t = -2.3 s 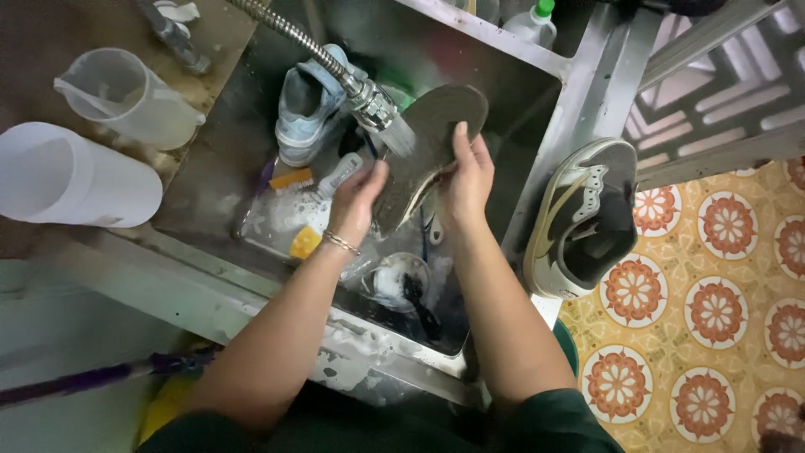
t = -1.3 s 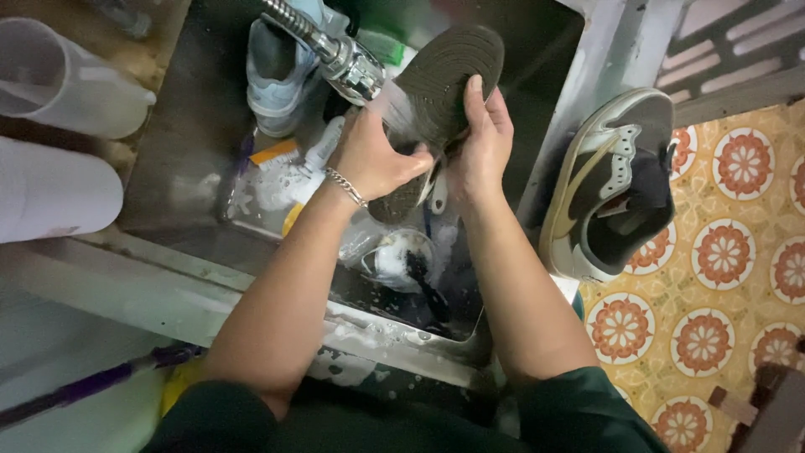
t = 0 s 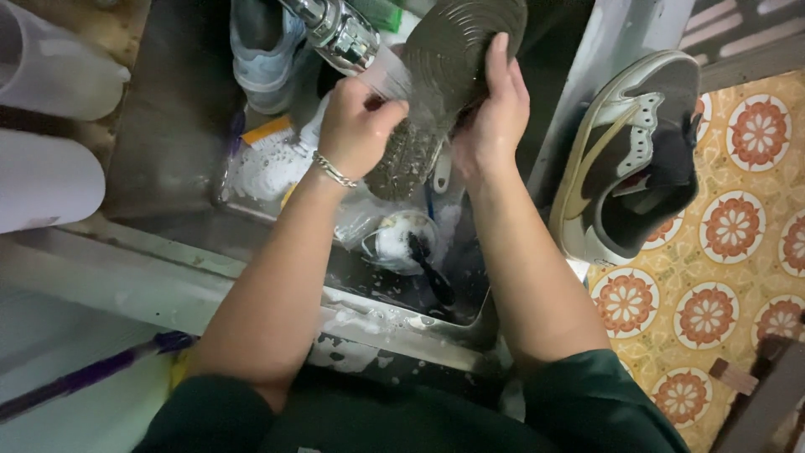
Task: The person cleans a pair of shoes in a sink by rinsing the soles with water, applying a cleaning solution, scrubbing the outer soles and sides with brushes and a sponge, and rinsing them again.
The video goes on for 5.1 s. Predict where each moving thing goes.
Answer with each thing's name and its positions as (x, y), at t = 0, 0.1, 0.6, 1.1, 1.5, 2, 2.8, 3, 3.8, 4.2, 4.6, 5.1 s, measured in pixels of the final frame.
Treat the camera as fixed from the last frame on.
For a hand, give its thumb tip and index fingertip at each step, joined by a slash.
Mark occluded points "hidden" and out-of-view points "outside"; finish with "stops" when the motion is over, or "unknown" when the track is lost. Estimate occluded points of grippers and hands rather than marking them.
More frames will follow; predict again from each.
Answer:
brown and white sneaker: (440, 91) (449, 85) (467, 78) (472, 75) (453, 82) (392, 134) (354, 169) (267, 157) (253, 173) (217, 215) (255, 372) (369, 339)
pink scrub brush: hidden hidden (405, 61) (405, 61) (405, 61) (405, 61) (405, 61) (405, 61) (395, 95) (387, 252) (395, 259) (454, 353)
left hand: (405, 106)/(384, 122) (406, 92)/(385, 122) (399, 74)/(411, 48) (400, 82)/(408, 83) (390, 101)/(391, 102) (366, 77)/(374, 71) (302, 98)/(317, 90) (222, 118)/(239, 98) (179, 125)/(195, 68) (127, 181)/(133, 97) (212, 359)/(269, 228) (359, 227)/(419, 231)
right hand: (501, 42)/(480, 30) (518, 43)/(497, 31) (552, 49)/(513, 35) (558, 49)/(524, 30) (542, 39)/(514, 27) (440, 71)/(424, 74) (389, 99)/(371, 94) (463, 59)/(447, 56) (397, 117)/(403, 100) (399, 272)/(408, 252) (400, 270)/(410, 247) (394, 275)/(440, 254)

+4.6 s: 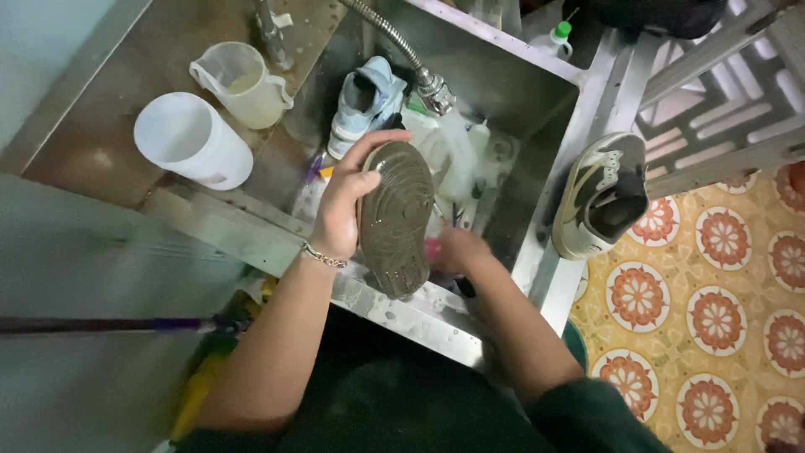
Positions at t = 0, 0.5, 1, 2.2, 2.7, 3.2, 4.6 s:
brown and white sneaker: (395, 216) (444, 239) (442, 239) (423, 222) (420, 234) (430, 237) (325, 244)
pink scrub brush: (434, 249) (497, 198) (482, 190) (419, 229) (478, 184) (491, 193) (411, 252)
left hand: (389, 188)/(420, 138) (459, 148)/(482, 170) (459, 160)/(481, 180) (419, 144)/(430, 147) (426, 155)/(438, 143) (444, 158)/(451, 151) (307, 235)/(314, 237)
right hand: (431, 271)/(440, 256) (461, 202)/(491, 189) (466, 195)/(480, 188) (414, 232)/(423, 225) (480, 206)/(484, 191) (491, 200)/(482, 181) (399, 252)/(409, 251)

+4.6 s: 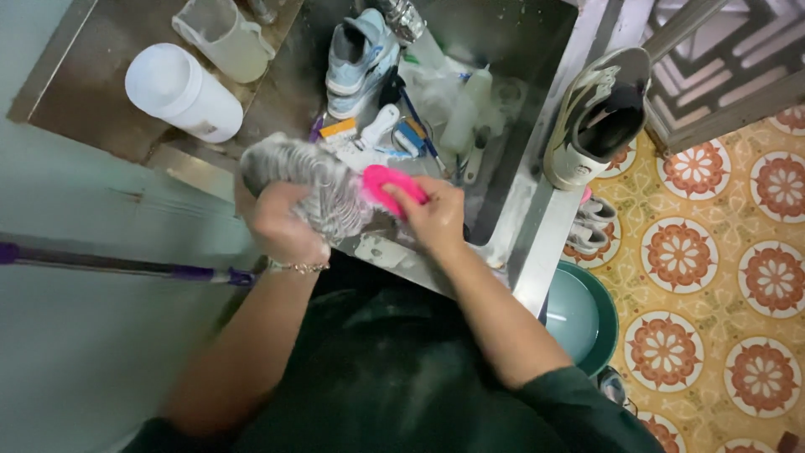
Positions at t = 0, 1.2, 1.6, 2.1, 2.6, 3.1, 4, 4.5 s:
brown and white sneaker: (312, 189) (307, 233) (307, 229) (307, 232) (344, 163) (383, 112) (413, 84) (482, 69)
pink scrub brush: (394, 190) (389, 195) (361, 231) (401, 200) (442, 119) (401, 51) stops
left hand: (292, 179)/(301, 182) (289, 250)/(289, 254) (280, 246)/(279, 250) (291, 257)/(286, 266) (310, 169)/(301, 172) (332, 135)/(329, 131) (367, 106)/(360, 94) (423, 104)/(425, 87)
right hand: (381, 190)/(393, 190) (384, 203)/(395, 203) (357, 240)/(370, 232) (401, 212)/(410, 206) (444, 135)/(459, 122) (466, 51)/(437, 83) (503, 24)/(484, 22) (555, 39)/(572, 17)

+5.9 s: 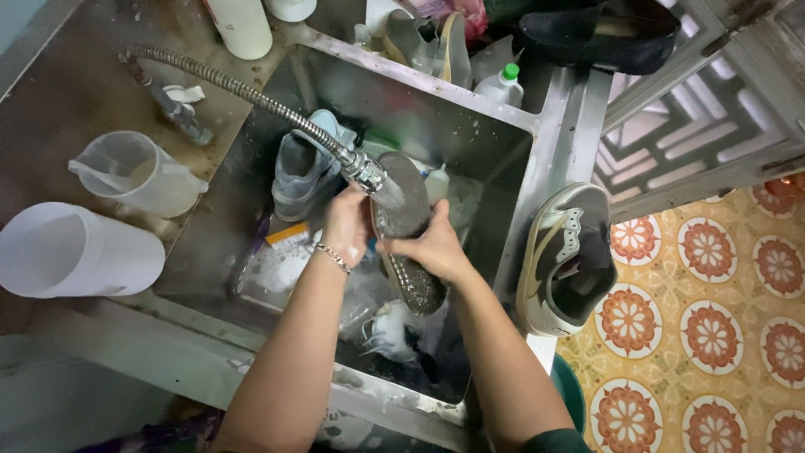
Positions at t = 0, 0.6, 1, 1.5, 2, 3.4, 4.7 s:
brown and white sneaker: (406, 230) (392, 240) (389, 237) (399, 215) (424, 200) (399, 246) (393, 242)
left hand: (379, 189)/(385, 177) (404, 212)/(363, 186) (380, 235)/(367, 194) (390, 209)/(386, 189) (377, 200)/(381, 205) (383, 191)/(380, 196) (404, 175)/(392, 144)
right hand: (375, 245)/(422, 208) (412, 195)/(404, 208) (407, 222)/(411, 225) (423, 203)/(423, 207) (444, 197)/(464, 181) (406, 216)/(420, 205) (407, 233)/(421, 218)

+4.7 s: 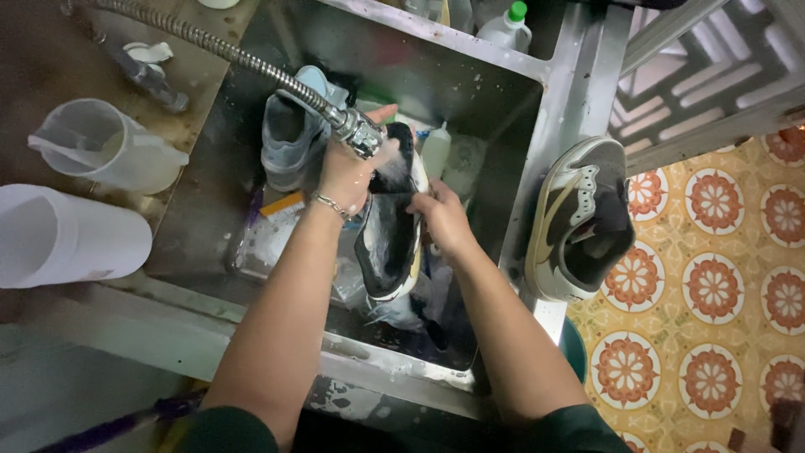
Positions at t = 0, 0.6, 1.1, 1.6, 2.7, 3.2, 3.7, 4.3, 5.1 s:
brown and white sneaker: (394, 211) (399, 221) (393, 208) (434, 145) (466, 152) (417, 219) (421, 220) (424, 242) outside
left hand: (403, 139)/(388, 103) (369, 168)/(381, 165) (397, 177)/(384, 176) (405, 189)/(376, 189) (424, 156)/(418, 139) (400, 152)/(396, 132) (406, 177)/(391, 160) (391, 163)/(388, 161) (392, 209)/(393, 206)
right hand: (408, 202)/(423, 184) (413, 210)/(419, 183) (397, 162)/(410, 186) (442, 147)/(453, 163) (474, 160)/(513, 147) (417, 300)/(440, 226) (429, 254)/(440, 247) (442, 259)/(423, 264) outside

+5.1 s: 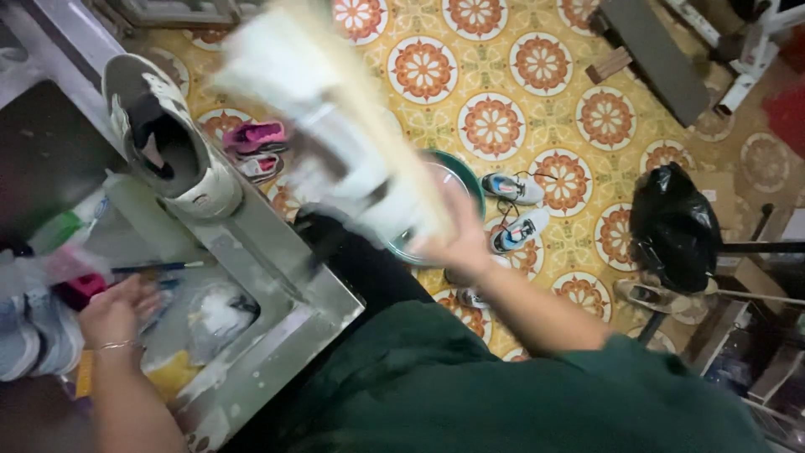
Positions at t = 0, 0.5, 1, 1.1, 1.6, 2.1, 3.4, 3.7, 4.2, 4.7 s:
brown and white sneaker: (337, 132) (457, 198) (418, 208) (412, 202) (402, 220) (357, 249) hidden hidden hidden hidden
brown and white sneaker: (170, 136) (170, 136) (170, 136) (170, 136) (170, 172) (112, 297) (40, 251) (30, 216) (81, 280) (82, 328)
left hand: (137, 284)/(141, 279) (151, 265)/(160, 255) unknown
right hand: (414, 250)/(415, 162) (461, 203)/(465, 209) (410, 213)/(429, 208) (406, 213)/(424, 205) (404, 223)/(409, 217) (228, 273)/(213, 237) outside/(21, 228) outside (29, 257)/(49, 251) (30, 293)/(46, 305)

